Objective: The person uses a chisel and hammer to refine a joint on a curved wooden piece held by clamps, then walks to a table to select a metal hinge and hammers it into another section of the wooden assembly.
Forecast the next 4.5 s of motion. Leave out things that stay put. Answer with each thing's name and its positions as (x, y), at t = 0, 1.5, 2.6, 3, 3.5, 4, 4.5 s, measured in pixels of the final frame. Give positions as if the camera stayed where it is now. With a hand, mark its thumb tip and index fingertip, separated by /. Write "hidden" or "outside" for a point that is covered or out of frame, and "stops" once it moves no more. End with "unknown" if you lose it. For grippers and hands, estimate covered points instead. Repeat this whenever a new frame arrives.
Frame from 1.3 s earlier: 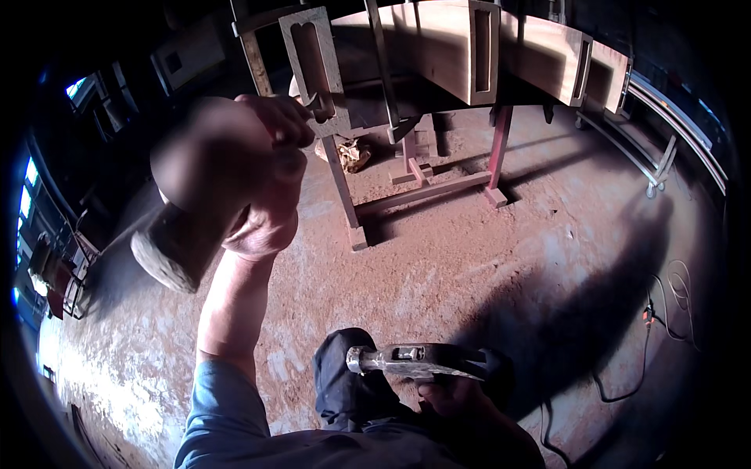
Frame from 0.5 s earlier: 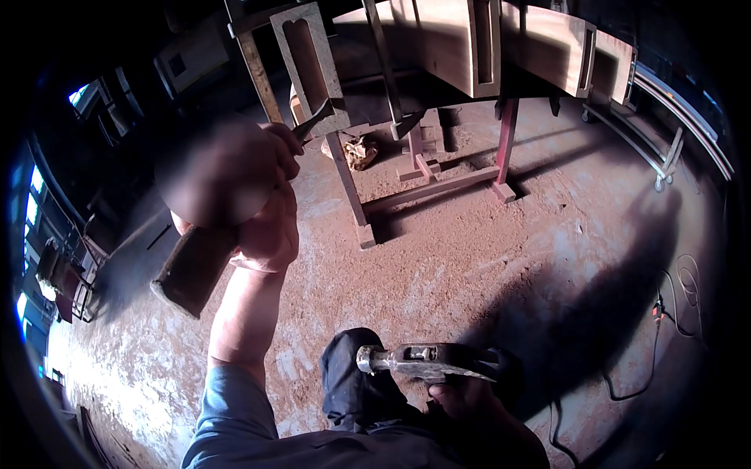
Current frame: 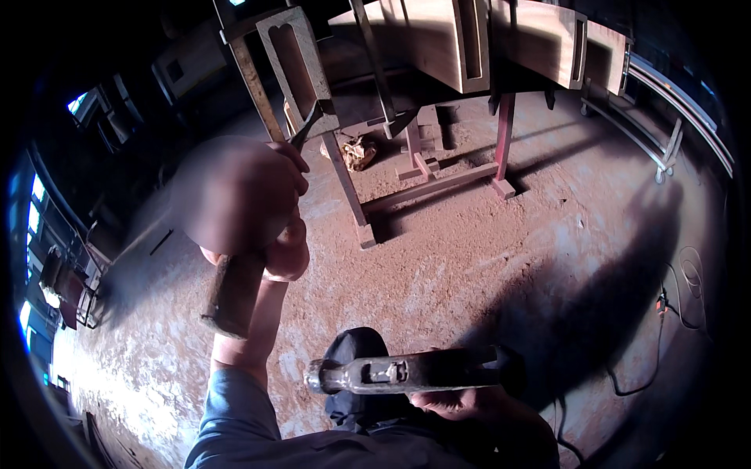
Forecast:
wooden-handled chisel: (236, 287) (338, 294) (290, 77) (276, 78) (280, 85) (204, 141) (398, 313)
claw hammer with dark handle: (401, 374) (366, 397) (499, 189) (618, 73) (557, 75) (518, 80) (545, 329)
left hand: (307, 206)/(291, 204) (377, 214)/(353, 231) outside outside outside (288, 122)/(275, 101) (402, 268)/(398, 264)
right hand: (403, 400)/(403, 379) (380, 396)/(383, 367) (496, 242)/(501, 188) outside outside (516, 153)/(524, 120) (489, 369)/(503, 343)

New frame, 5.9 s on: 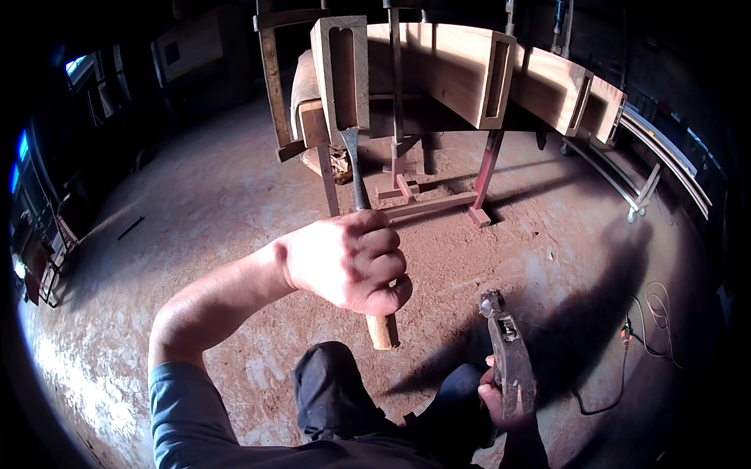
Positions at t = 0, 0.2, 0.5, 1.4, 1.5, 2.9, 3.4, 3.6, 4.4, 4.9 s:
wooden-handled chisel: (380, 326) (384, 326) (392, 325) (371, 332) (372, 331) (386, 328) (400, 332) (394, 341) (392, 328) (387, 330)
claw hammer with dark handle: (509, 352) (510, 351) (510, 352) (497, 351) (491, 358) (418, 391) (422, 400) (419, 407) (428, 405) (436, 395)
left hand: (386, 283)/(400, 280) (389, 283)/(403, 280) (392, 284)/(406, 278) (374, 293)/(386, 287) (373, 294)/(385, 288) (387, 285)/(399, 277) (396, 289)/(407, 279) (393, 291)/(406, 284) (395, 280)/(408, 270) (387, 279)/(397, 272)
right hand: (475, 391)/(489, 365) (476, 389)/(491, 366) (477, 387)/(491, 366) (466, 394)/(478, 374) (462, 397)/(473, 374) (407, 404)/(410, 383) (410, 408)/(417, 400) (406, 423)/(412, 400) (411, 426)/(417, 405) (420, 414)/(434, 389)

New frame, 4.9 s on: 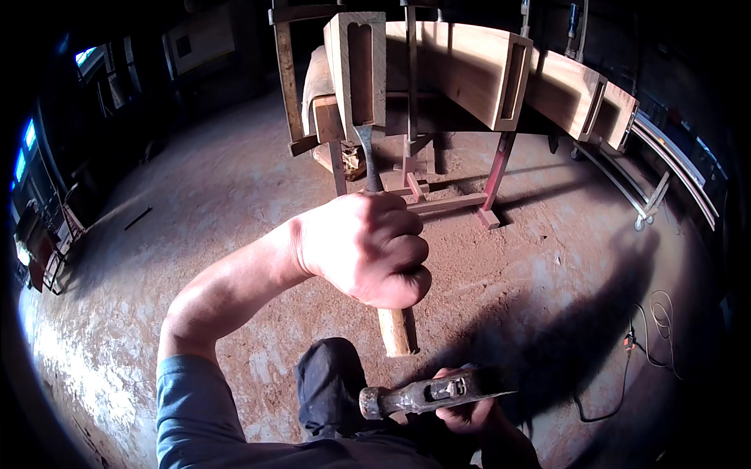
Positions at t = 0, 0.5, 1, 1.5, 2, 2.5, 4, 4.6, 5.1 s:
wooden-handled chisel: (397, 326) (403, 325) (400, 322) (399, 310) (374, 85) (369, 87) (472, 285) (485, 239) (443, 248)
claw hammer with dark handle: (441, 393) (447, 385) (448, 382) (432, 364) (510, 323) (621, 141) (576, 214) (487, 348) (474, 362)
left hand: (399, 275)/(409, 268) (403, 274)/(415, 264) (396, 277)/(409, 264) (404, 266)/(418, 258) outside outside (471, 225)/(494, 229) (477, 178)/(503, 172) (431, 185)/(447, 185)
right hand: (424, 411)/(439, 387) (432, 403)/(442, 375) (422, 398)/(432, 376) (417, 387)/(428, 367) (486, 359)/(489, 343) (585, 178)/(597, 131) (551, 247)/(552, 237) (468, 371)/(473, 361) (460, 387)/(465, 356)

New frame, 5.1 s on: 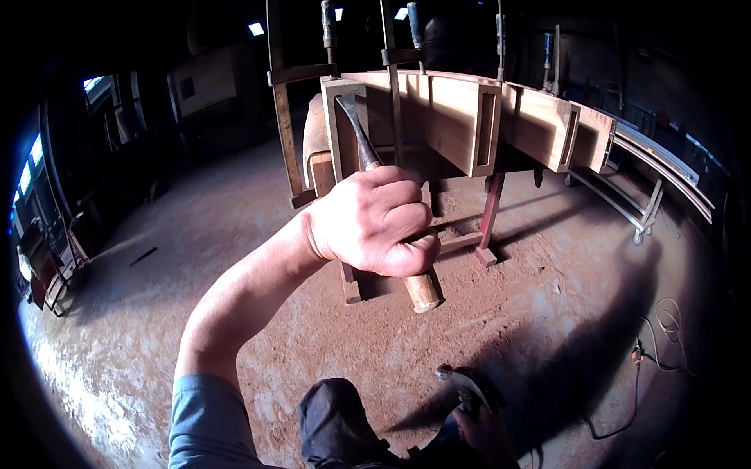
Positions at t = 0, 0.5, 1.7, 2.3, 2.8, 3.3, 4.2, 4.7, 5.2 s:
wooden-handled chisel: (421, 287) (395, 291) (389, 237) (364, 183) (343, 264) (275, 259) (311, 268) (320, 265) (310, 259)
claw hammer with dark handle: (471, 392) (468, 390) (442, 341) (415, 355) (449, 337) (454, 360) stops
left hand: (410, 234)/(420, 234) (397, 235)/(398, 237) (424, 211)/(414, 185) (407, 148)/(400, 140) (363, 206)/(368, 204) (327, 203)/(302, 195) (345, 210)/(348, 213) (355, 208)/(362, 201) (350, 199)/(359, 200)
right hand: (457, 415)/(461, 386) (454, 413)/(459, 384) (411, 382)/(424, 338) (386, 420)/(399, 350) (432, 379)/(432, 361) (441, 382)/(443, 382) stops

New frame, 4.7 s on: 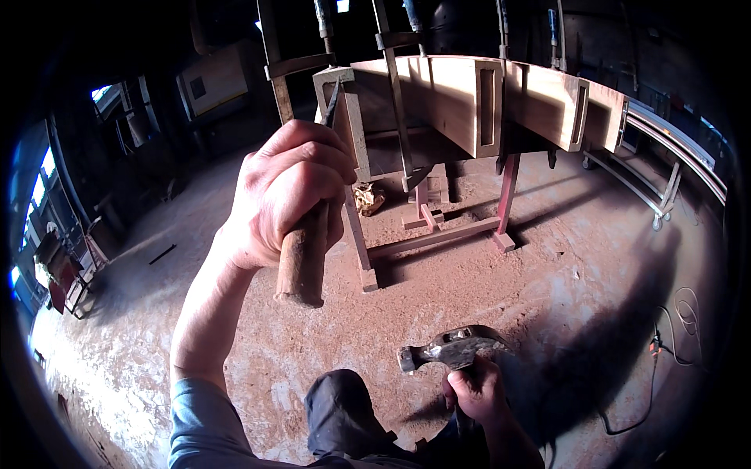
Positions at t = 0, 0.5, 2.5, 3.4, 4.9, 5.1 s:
wooden-handled chisel: (305, 252) (294, 246) (385, 281) (400, 228) (476, 151) (476, 160)
claw hammer with dark handle: (458, 351) (458, 349) (452, 350) (498, 358) (562, 271) (611, 307)
left hand: (342, 194)/(343, 186) (336, 185)/(338, 185) (401, 238)/(391, 209) (395, 163)/(396, 151) (426, 119)/(395, 113) (426, 120)/(399, 112)
right hand: (446, 374)/(444, 371) (447, 371)/(445, 369) (440, 378)/(441, 378) (484, 390)/(474, 386) (544, 331)/(538, 311) (567, 366)/(543, 302)

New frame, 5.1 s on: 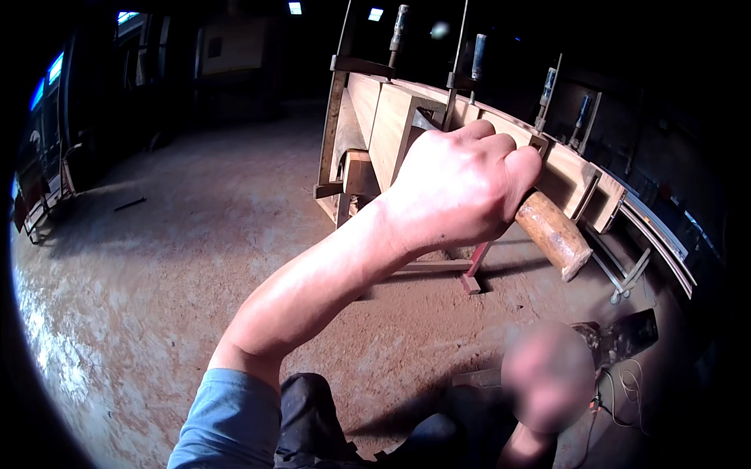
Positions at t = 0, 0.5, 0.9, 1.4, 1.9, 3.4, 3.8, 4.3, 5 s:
wooden-handled chisel: (546, 227) (521, 113) (450, 288) (389, 274) (398, 277) (396, 282) (394, 275) (398, 270) (376, 236)
claw hammer with dark handle: (604, 342) (613, 225) (555, 323) (488, 354) (429, 382) (404, 361) (409, 355) (396, 334) (401, 383)
left hand: (514, 183)/(505, 172) (506, 135)/(495, 106) (467, 227)/(472, 222) (401, 237)/(409, 232) (404, 239)/(412, 233) (406, 238)/(414, 234) (400, 238)/(407, 232) (401, 235)/(413, 228) (367, 221)/(391, 191)
right hand: (576, 378)/(553, 337) (629, 278)/(565, 287) (541, 345)/(533, 344) (481, 374)/(474, 373) (435, 392)/(446, 377) (426, 360)/(427, 353) (424, 359)/(434, 352) (427, 331)/(428, 330) (417, 396)/(424, 390)

